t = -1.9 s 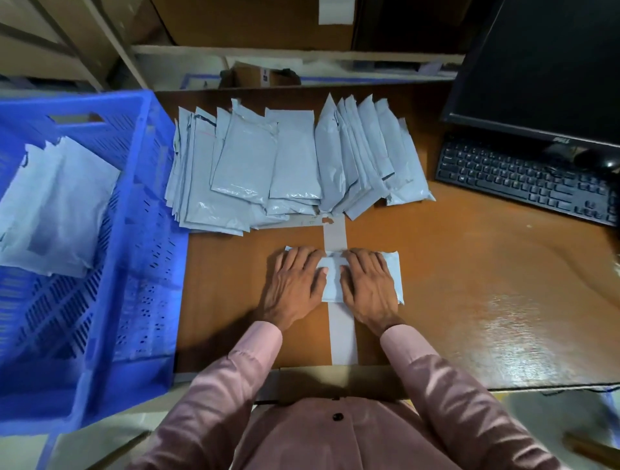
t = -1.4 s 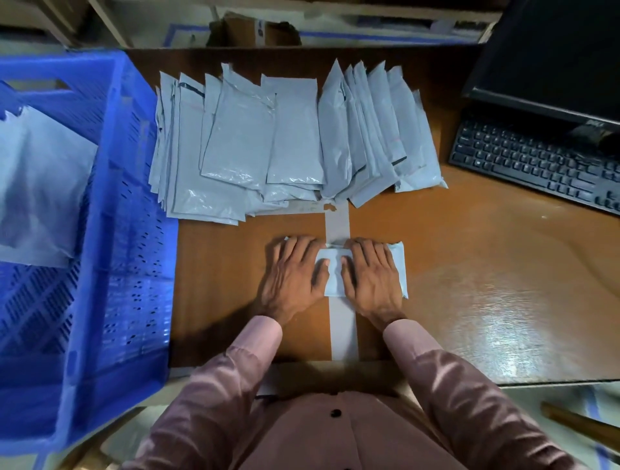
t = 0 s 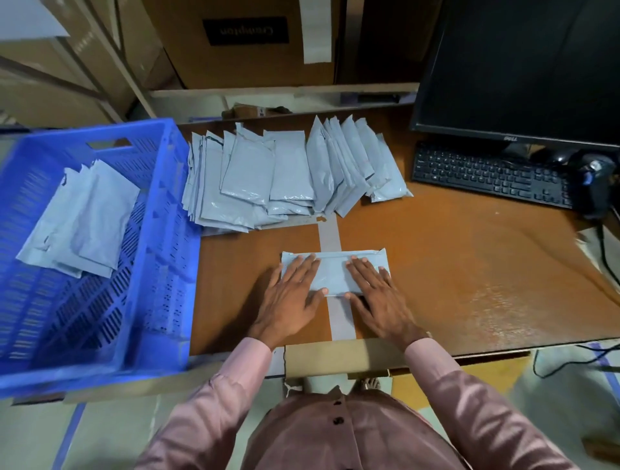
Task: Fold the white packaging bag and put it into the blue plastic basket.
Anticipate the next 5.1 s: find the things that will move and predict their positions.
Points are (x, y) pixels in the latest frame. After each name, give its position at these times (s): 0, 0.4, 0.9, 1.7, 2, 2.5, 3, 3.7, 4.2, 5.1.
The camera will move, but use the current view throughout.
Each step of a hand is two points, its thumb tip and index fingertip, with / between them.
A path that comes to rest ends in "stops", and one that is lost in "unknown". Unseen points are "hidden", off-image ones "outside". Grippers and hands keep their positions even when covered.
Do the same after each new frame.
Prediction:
white packaging bag: (335, 273) (335, 274) (340, 264) (333, 287) (333, 292) (333, 288) (312, 302) (238, 278) (100, 215) (122, 210)
left hand: (323, 287)/(315, 257) (315, 296)/(315, 261) (299, 268)/(298, 251) (323, 280)/(315, 258) (322, 280)/(315, 256) (323, 278)/(315, 254) (312, 299)/(286, 292) (256, 253)/(242, 232) (62, 214)/(70, 204) (88, 219)/(88, 216)
right hand: (350, 292)/(352, 261) (359, 297)/(355, 262) (375, 266)/(375, 247) (342, 277)/(344, 255) (342, 277)/(344, 253) (341, 276)/(338, 256) (323, 299)/(335, 307) (263, 239)/(234, 220) (106, 164)/(74, 160) (114, 190)/(105, 173)

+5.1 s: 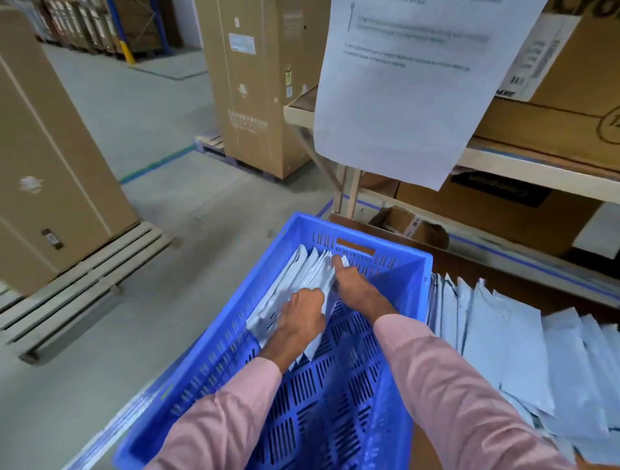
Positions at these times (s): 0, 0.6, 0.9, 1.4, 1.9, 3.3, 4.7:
white packaging bag: (318, 296) (322, 308) (314, 302) stops
white packaging bag: (569, 373) (569, 373) (569, 373) (569, 373) (569, 373) outside outside
left hand: (313, 311)/(311, 305) (335, 292)/(330, 274) (381, 319)/(380, 291) (589, 447)/(582, 407) outside outside/(563, 446) outside
right hand: (336, 286)/(333, 265) (350, 284)/(347, 261) (407, 307)/(405, 296) (611, 432)/(607, 415) outside outside outside

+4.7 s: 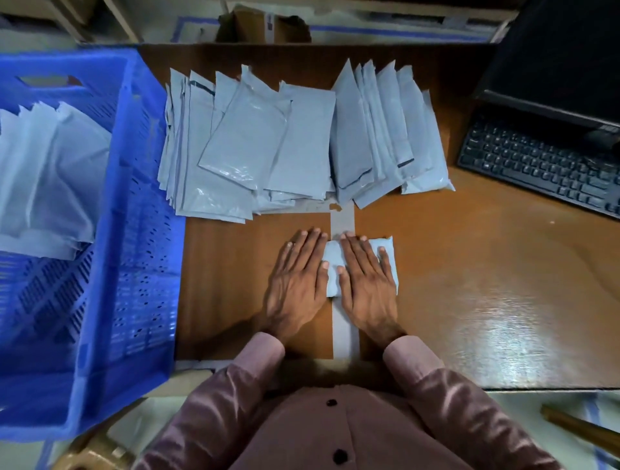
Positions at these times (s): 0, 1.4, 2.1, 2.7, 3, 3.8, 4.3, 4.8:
left hand: (321, 262)/(320, 235) (332, 264)/(327, 233) (320, 276)/(324, 235) (317, 309)/(319, 291) (322, 270)/(319, 242) (322, 266)/(319, 237) (318, 274)/(328, 244) (319, 314)/(326, 283)
right hand: (345, 265)/(348, 238) (361, 268)/(363, 238) (354, 274)/(357, 249) (362, 314)/(356, 288) (347, 273)/(352, 244) (346, 270)/(351, 239) (356, 276)/(353, 240) (361, 314)/(355, 281)

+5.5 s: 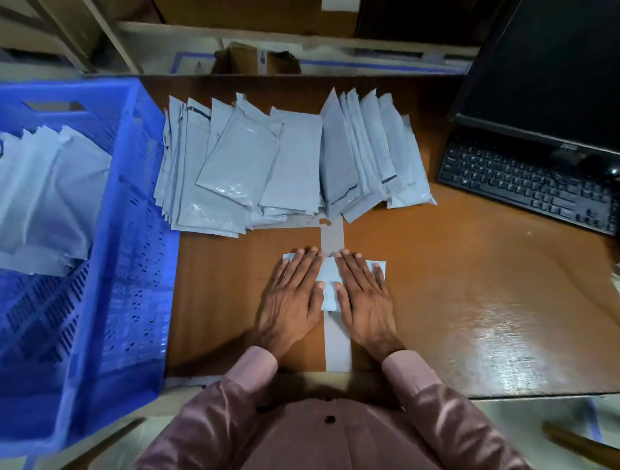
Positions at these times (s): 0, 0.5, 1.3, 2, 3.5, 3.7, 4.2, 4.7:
white packaging bag: (332, 283) (332, 283) (333, 285) (334, 286) outside outside (41, 197) (56, 191)
left hand: (316, 283)/(316, 254) (316, 283)/(316, 255) (321, 280)/(318, 252) (316, 286)/(317, 254) outside outside (40, 206)/(29, 203) (47, 203)/(36, 177)
right hand: (342, 283)/(343, 256) (341, 283)/(342, 256) (350, 285)/(353, 257) (350, 289)/(351, 259) (48, 113)/(24, 79) outside (51, 158)/(27, 131) (66, 165)/(78, 156)

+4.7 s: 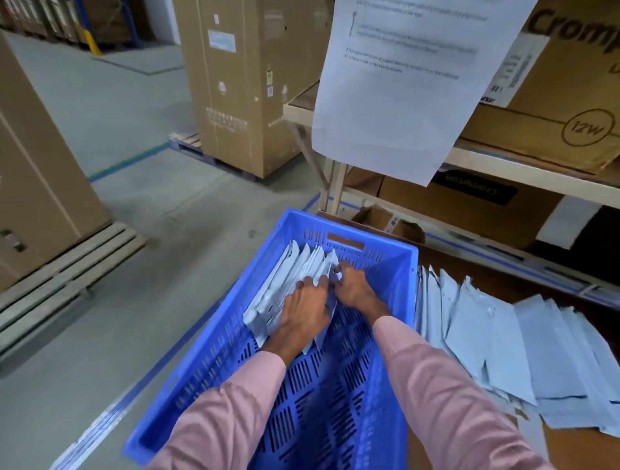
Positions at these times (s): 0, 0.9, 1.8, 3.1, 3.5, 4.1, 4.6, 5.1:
glossy white packaging bag: (470, 329) (470, 329) (470, 329) (515, 420) outside outside outside (506, 460)
left hand: (322, 304)/(321, 283) (325, 291)/(320, 277) (503, 397)/(491, 366) (498, 425)/(505, 408) (472, 460)/(470, 430) outside/(491, 434) outside/(486, 433) (513, 458)/(494, 416)
right hand: (334, 279)/(337, 273) (349, 288)/(347, 273) (519, 380)/(518, 356) (539, 466)/(539, 433) outside outside/(534, 459) outside/(530, 460) outside/(528, 438)

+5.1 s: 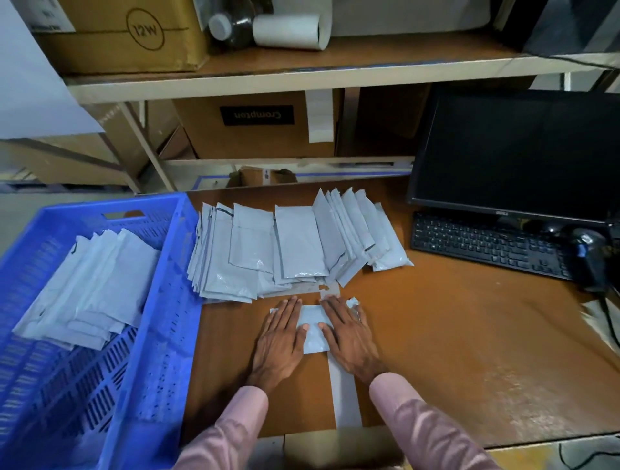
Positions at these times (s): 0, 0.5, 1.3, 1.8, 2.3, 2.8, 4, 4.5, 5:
left hand: (303, 323)/(297, 300) (300, 323)/(295, 300) (304, 324)/(298, 299) (304, 327)/(303, 300) (310, 327)/(305, 300) (303, 328)/(305, 300) (309, 333)/(305, 307) (309, 331)/(305, 306) (312, 329)/(309, 304)
right hand: (323, 321)/(324, 302) (324, 321)/(327, 300) (319, 324)/(320, 299) (333, 323)/(334, 300) (333, 323)/(333, 298) (331, 322)/(332, 302) (326, 331)/(328, 307) (327, 330)/(327, 304) (340, 329)/(341, 305)

